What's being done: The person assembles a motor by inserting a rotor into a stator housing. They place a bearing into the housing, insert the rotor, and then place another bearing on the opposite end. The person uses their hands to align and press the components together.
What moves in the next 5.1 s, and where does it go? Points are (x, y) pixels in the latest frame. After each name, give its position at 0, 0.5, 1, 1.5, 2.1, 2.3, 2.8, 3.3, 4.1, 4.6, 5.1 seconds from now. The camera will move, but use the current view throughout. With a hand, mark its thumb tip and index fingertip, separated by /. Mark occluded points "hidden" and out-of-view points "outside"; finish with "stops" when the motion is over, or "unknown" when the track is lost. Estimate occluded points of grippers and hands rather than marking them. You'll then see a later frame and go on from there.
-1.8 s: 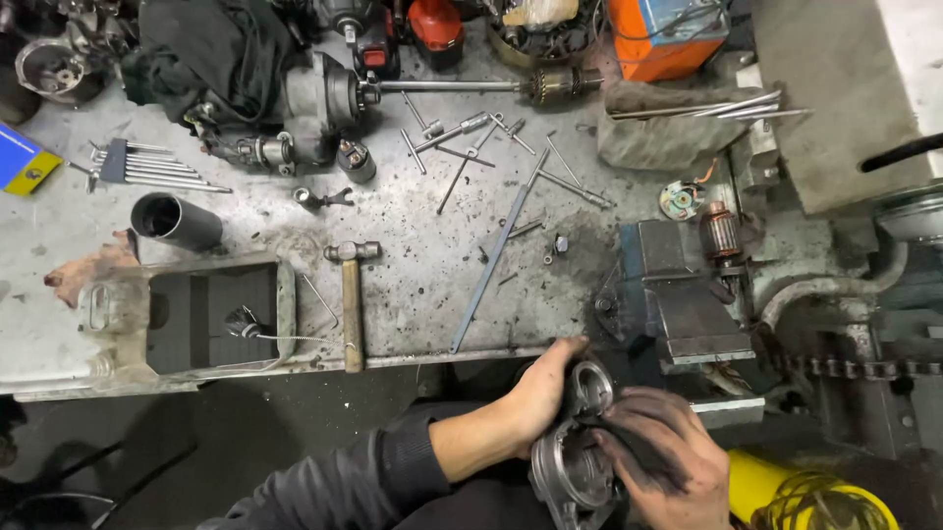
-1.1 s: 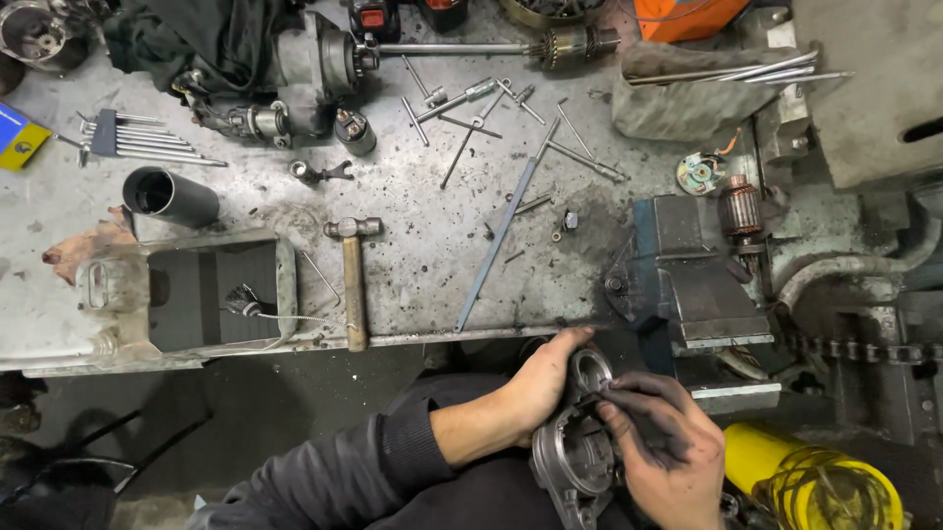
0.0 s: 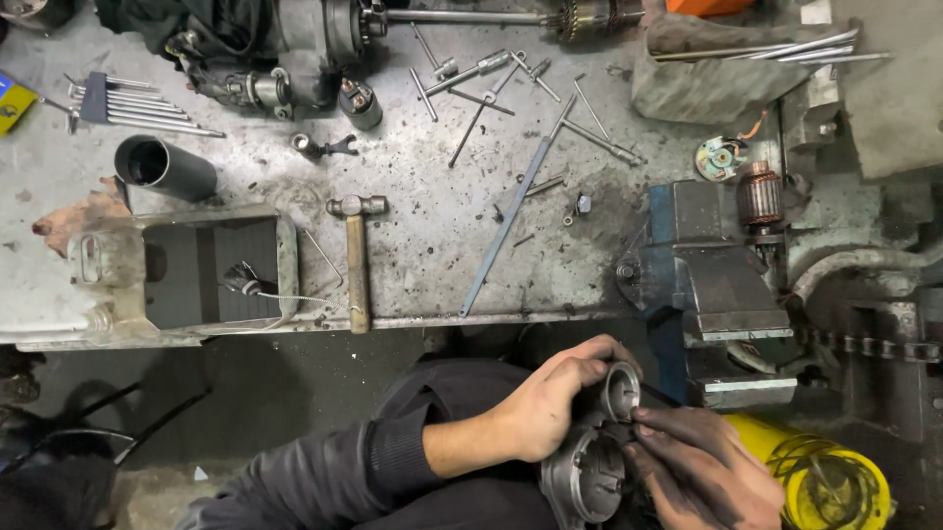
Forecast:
cast aluminum motor housing: (592, 456) (593, 464) (601, 475) (598, 472) (583, 450) (584, 436) (584, 432) (585, 432) (604, 478) (597, 466) (569, 432)
small black rubber piece: (620, 431) (614, 446) (611, 474) (605, 475) (597, 428) (595, 394) (595, 385) (587, 388) hidden hidden hidden
left hand: (596, 370)/(630, 382) (599, 385)/(639, 391) (592, 422)/(641, 413) (593, 425)/(639, 409) (592, 396)/(626, 376) (584, 359)/(612, 365) (605, 366)/(612, 362) (600, 373)/(610, 362) (600, 528)/(637, 438) (597, 499)/(631, 416) (572, 367)/(599, 372)
right hand: (629, 446)/(647, 426) (625, 461)/(638, 442) (628, 490)/(626, 492) (625, 500)/(619, 499) (609, 450)/(626, 431) (614, 410)/(620, 386) (613, 391)/(618, 379) (609, 395)/(620, 381) (642, 509)/(628, 501) (629, 493)/(619, 471) (598, 488)/(585, 385)

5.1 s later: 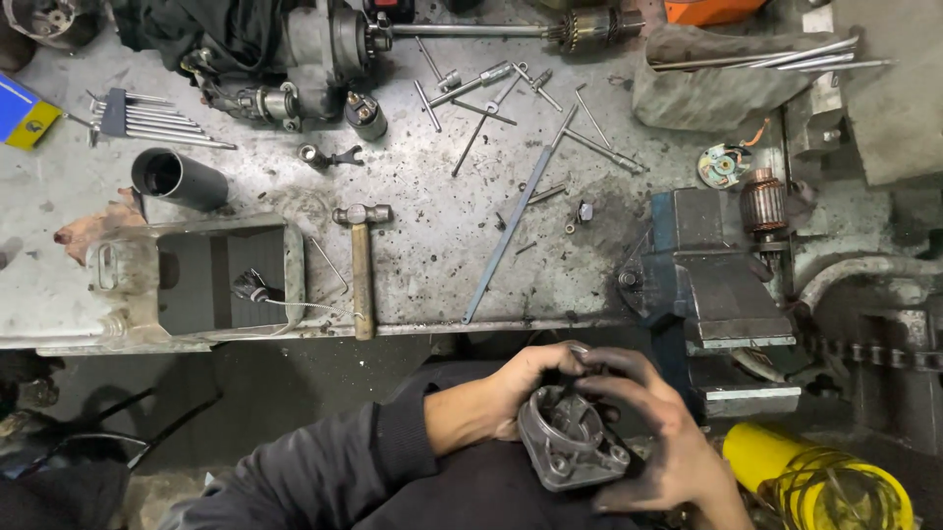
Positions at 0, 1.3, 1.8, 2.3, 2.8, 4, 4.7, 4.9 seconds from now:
cast aluminum motor housing: (570, 430) (580, 441) (577, 426) (565, 402) (559, 436) (524, 427) (496, 449) (495, 453)
small black rubber piece: hidden hidden hidden hidden hidden (597, 283) (563, 268) (563, 267)
left hand: (574, 366)/(603, 372) (563, 376)/(605, 351) (562, 332)/(595, 335) (551, 317)/(589, 335) (552, 370)/(594, 347) (514, 324)/(534, 335) (491, 348)/(507, 366) (492, 355)/(508, 371)
right hand: (599, 486)/(586, 382) (618, 433)/(607, 342) (615, 386)/(596, 354) (599, 370)/(588, 332) (592, 433)/(597, 380) (581, 282)/(587, 265) (553, 276)/(568, 255) (552, 273)/(567, 255)

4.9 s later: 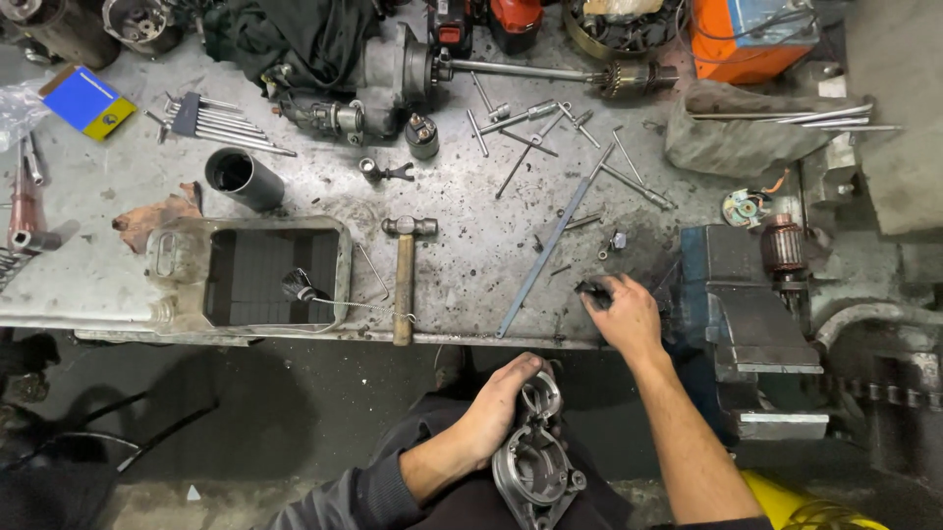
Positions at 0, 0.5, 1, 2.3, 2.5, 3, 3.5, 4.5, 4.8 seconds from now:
cast aluminum motor housing: (535, 456) (526, 454) (518, 441) (489, 443) (489, 444) (487, 438) (482, 435) (478, 427) (474, 416)
small black rubber piece: (594, 291) (595, 288) (674, 259) hidden hidden hidden (590, 246) (618, 224) (625, 255)
left hand: (535, 362)/(550, 378) (524, 357)/(537, 371) (517, 350)/(533, 365) (491, 351)/(503, 362) (491, 351)/(503, 363) (488, 348)/(500, 360) (480, 346)/(494, 358) (473, 339)/(488, 349) (467, 331)/(482, 342)
right hand: (583, 296)/(597, 280) (585, 293)/(597, 280) (654, 257)/(672, 243) (662, 279)/(670, 269) (663, 280)/(669, 270) (642, 285)/(651, 265) (579, 250)/(589, 237) (601, 231)/(609, 213) (600, 251)/(616, 240)

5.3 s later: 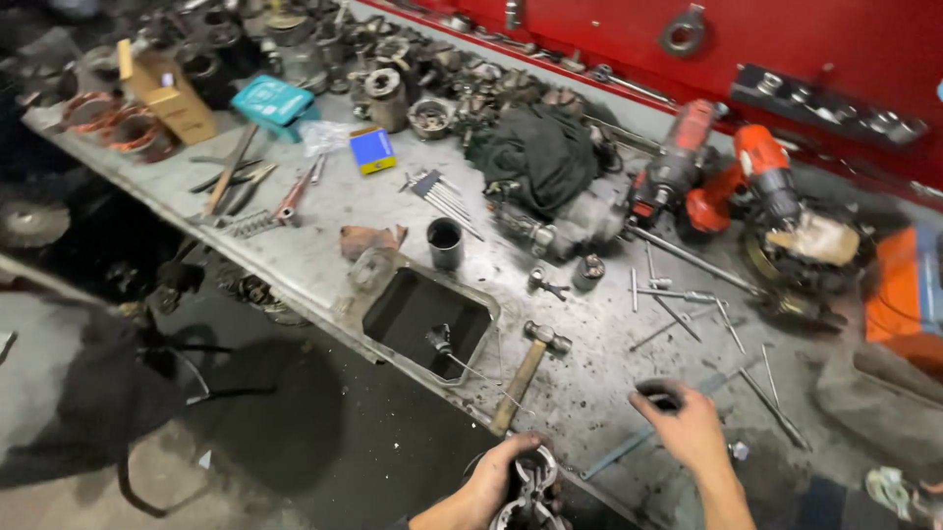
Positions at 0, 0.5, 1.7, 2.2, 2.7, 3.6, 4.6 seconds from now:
cast aluminum motor housing: (530, 498) (467, 487) (445, 483) (453, 502) (466, 502) outside outside
black fork lever with metal plunger: (547, 283) (547, 283) (547, 283) (546, 286) (610, 321) (583, 499) (558, 513)
small black rubber piece: (660, 396) (573, 282) (633, 340) hidden hidden hidden hidden
left hand: (535, 438)/(550, 453) (456, 451)/(471, 455) (437, 421)/(454, 428) (429, 410)/(466, 434) (443, 406)/(481, 427) (550, 445)/(581, 474) (554, 485)/(577, 489)
right hand: (634, 396)/(641, 387) (553, 294)/(565, 281) (612, 348)/(623, 327) (534, 289)/(533, 266) (554, 314)/(568, 295) (567, 499)/(595, 475) outside/(581, 476)

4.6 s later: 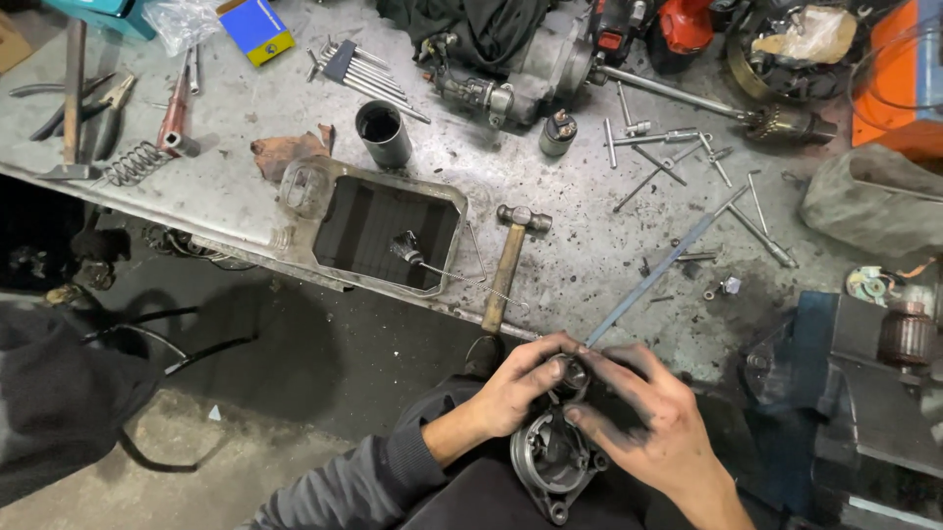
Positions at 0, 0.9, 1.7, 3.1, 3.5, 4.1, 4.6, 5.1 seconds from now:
cast aluminum motor housing: (556, 448) (540, 455) (544, 453) (654, 460) (665, 462) (636, 454) (635, 453) (662, 468)
copper-wound rotor: (905, 336) (905, 336) (905, 336) outside outside (814, 460) (856, 469) (866, 467)
black fork lever with metal plunger: (567, 383) (549, 394) (553, 393) (648, 406) (664, 402) hidden hidden (663, 395)
left hand: (561, 369)/(585, 364) (555, 384)/(564, 377) (554, 374)/(570, 373) (655, 384)/(662, 398) (675, 371)/(676, 381) (656, 361)/(659, 369) (647, 356)/(657, 372) (677, 410)/(687, 390)
right hand: (571, 416)/(588, 354) (545, 468)/(576, 347) (551, 464)/(588, 355) (896, 357)/outside (935, 496)/outside (759, 505)/(792, 419) (820, 512)/(817, 422) (859, 491)/(804, 434)

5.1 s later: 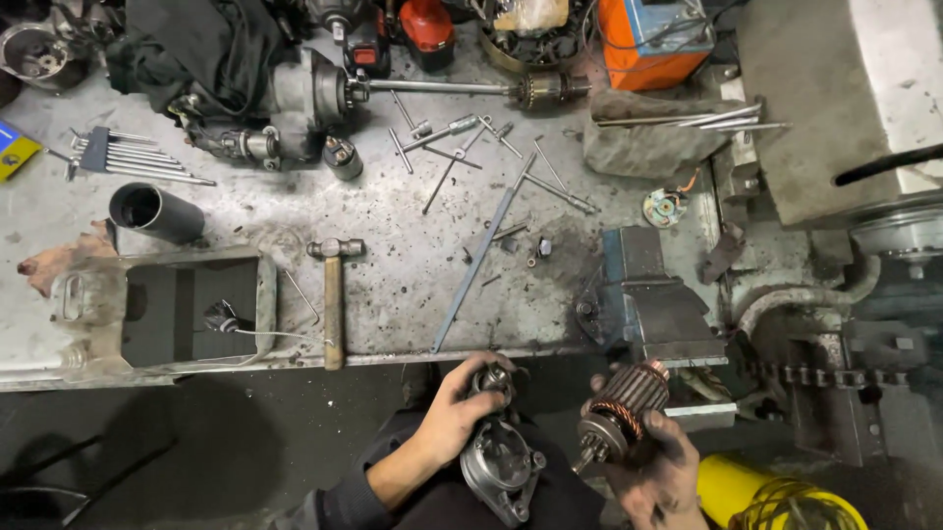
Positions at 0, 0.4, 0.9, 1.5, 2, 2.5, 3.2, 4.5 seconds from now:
cast aluminum motor housing: (500, 456) (497, 441) (494, 453) (488, 472) (484, 462) (483, 463) stops
copper-wound rotor: (623, 405) (602, 390) (540, 401) (531, 409) (553, 392) (528, 388) (509, 394) (477, 388)
black fork lever with metal plunger: (494, 381) (483, 371) (483, 377) (477, 389) (469, 386) (469, 384) (467, 374) (474, 365)
left hand: (502, 395)/(510, 371) (491, 378)/(497, 360) (490, 396)/(497, 365) (493, 414)/(493, 377) (478, 393)/(486, 373) (473, 389)/(484, 368) (472, 378)/(480, 372) (475, 379)/(486, 360)
right hand: (653, 415)/(617, 373) (610, 408)/(615, 361) (549, 436)/(564, 366) (551, 439)/(557, 370) (572, 408)/(567, 350) (546, 392)/(542, 347) (530, 404)/(542, 353) (497, 400)/(524, 342)

